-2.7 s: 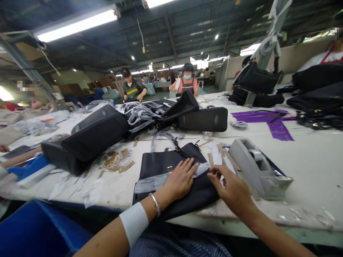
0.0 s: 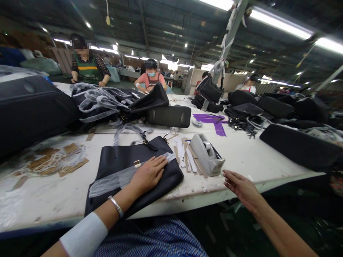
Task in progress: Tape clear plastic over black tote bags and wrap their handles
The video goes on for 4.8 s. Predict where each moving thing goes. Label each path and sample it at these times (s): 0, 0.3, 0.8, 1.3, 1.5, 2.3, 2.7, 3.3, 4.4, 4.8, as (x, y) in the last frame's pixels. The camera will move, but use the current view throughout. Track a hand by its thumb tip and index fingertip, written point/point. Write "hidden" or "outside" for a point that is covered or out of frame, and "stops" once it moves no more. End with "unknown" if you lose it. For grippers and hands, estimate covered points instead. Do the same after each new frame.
right hand: (225, 172)/(224, 172) (218, 174)/(218, 173) (169, 156)/(173, 159) (172, 157)/(175, 156) (175, 155)/(176, 156) (178, 158)/(174, 158) (176, 154)/(173, 158) (186, 156)/(184, 154) (216, 175)/(215, 177) (176, 160)/(171, 149)

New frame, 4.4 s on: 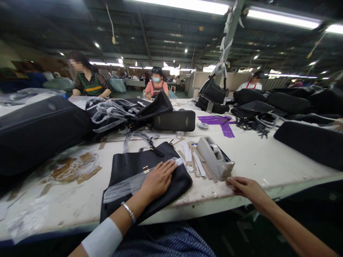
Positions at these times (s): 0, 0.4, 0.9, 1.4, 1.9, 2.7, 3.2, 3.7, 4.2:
black tote bag with gold clasp: (145, 181) (145, 181) (145, 181) (145, 181) (145, 181) (156, 175) (155, 175) (154, 172) (152, 171)
long clear plastic strip: (141, 181) (141, 181) (141, 181) (141, 181) (141, 181) (153, 170) (150, 163) stops
left hand: (171, 176)/(178, 165) (170, 177)/(177, 165) (170, 177)/(177, 164) (170, 176)/(177, 165) (171, 176)/(177, 164) (142, 179)/(148, 170) (143, 150)/(149, 148) (144, 134)/(143, 133) (147, 149)/(144, 151)
right hand: (225, 178)/(225, 180) (183, 164)/(177, 153) (180, 161)/(172, 151) (186, 158)/(179, 151) (182, 162)/(179, 153) (161, 153)/(155, 148) (154, 135)/(151, 134) (153, 129)/(152, 132) (146, 133)/(146, 134)

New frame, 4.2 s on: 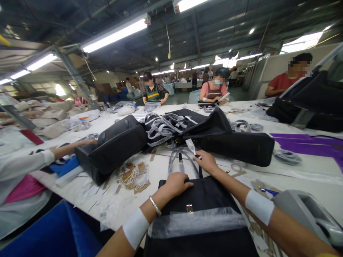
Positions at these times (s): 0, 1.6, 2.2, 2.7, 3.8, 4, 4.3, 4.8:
black tote bag with gold clasp: (197, 217) (198, 216) (197, 220) (196, 220) (198, 230) (199, 236) (203, 240) (208, 242)
left hand: (193, 183)/(189, 182) (205, 181)/(191, 182) (188, 192)/(189, 190) (190, 198)/(190, 196) (182, 163)/(182, 164) (188, 178)/(188, 178) (192, 219)/(196, 213) (191, 228)/(196, 225)
right hand: (193, 159)/(193, 159) (191, 161)/(194, 164) (196, 161)/(198, 166) (187, 163)/(187, 163) (181, 177)/(182, 178) (188, 184)/(187, 187) (197, 208)/(191, 208) (208, 241)/(204, 243)

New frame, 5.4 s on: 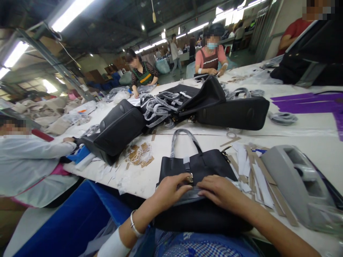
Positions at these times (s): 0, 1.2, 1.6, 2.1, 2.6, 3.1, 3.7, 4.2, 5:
black tote bag with gold clasp: (202, 193) (192, 195) (192, 195) (192, 195) (179, 139) (168, 152) hidden hidden (253, 239)
plastic-wrapped strap with gold hooks: hidden hidden hidden hidden hidden (200, 113) (170, 147) (191, 131) (191, 130)
left hand: (190, 188)/(192, 178) (187, 197)/(191, 181) (189, 187)/(190, 169) (179, 127)/(181, 124) (178, 125)/(180, 123) (176, 115)/(180, 111) (173, 118)/(175, 114) (182, 130)/(185, 124) (185, 136)/(185, 129)
right hand: (200, 191)/(196, 190) (199, 201)/(188, 184) (195, 186)/(186, 173) (190, 127)/(189, 126) (188, 117)/(186, 116) (200, 115)/(202, 116) (172, 148)/(172, 147) (186, 135)/(186, 132) (188, 135)/(186, 132)

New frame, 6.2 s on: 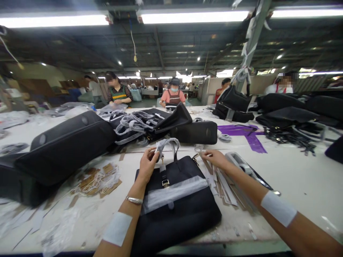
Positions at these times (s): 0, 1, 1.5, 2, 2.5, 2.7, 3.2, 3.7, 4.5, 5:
white paper strip: (201, 153) (160, 154) (159, 156) (160, 157) (159, 156) (160, 156) (160, 156) (160, 155) (160, 152) (164, 155)
left hand: (159, 152)/(156, 148) (156, 151)/(157, 147) (157, 153)/(158, 149) (159, 153)/(147, 145) (159, 153)/(159, 152) (159, 154)/(159, 152) (160, 155)/(160, 152) (160, 155)/(162, 151) (160, 153)/(160, 149) (165, 157)/(158, 148)
right hand: (203, 157)/(204, 158) (161, 153)/(161, 152) (162, 155)/(158, 152) (162, 152)/(160, 153) (161, 155)/(162, 152) (161, 155)/(161, 153) (161, 155)/(162, 154) (163, 153)/(164, 154) (163, 153)/(163, 150) (222, 164)/(220, 159)

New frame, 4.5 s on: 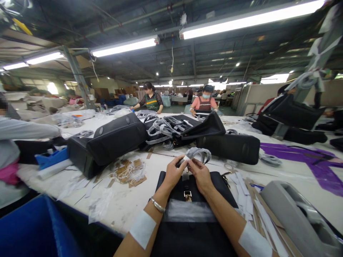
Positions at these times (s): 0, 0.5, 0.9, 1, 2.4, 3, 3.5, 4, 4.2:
plastic-wrapped strap with gold hooks: (193, 155) (193, 157) (194, 159) (194, 158) (197, 160) (199, 160) (197, 159) (185, 151) (184, 153)
white paper strip: (186, 159) (189, 164) (190, 165) (190, 165) (191, 168) (194, 167) (192, 167) (187, 147) (184, 151)
left hand: (186, 161)/(187, 156) (191, 166)/(184, 155) (193, 168)/(187, 157) (192, 167)/(187, 157) (192, 170)/(189, 158) (195, 171)/(190, 158) (194, 171)/(189, 158) (176, 158)/(173, 150) (173, 157)/(173, 151)
right hand: (190, 161)/(189, 158) (268, 195)/(265, 187) outside/(339, 244) outside (194, 167)/(196, 175) (196, 169)/(193, 167) (195, 167)/(192, 162) (187, 148)/(187, 151) (188, 167)/(188, 166)

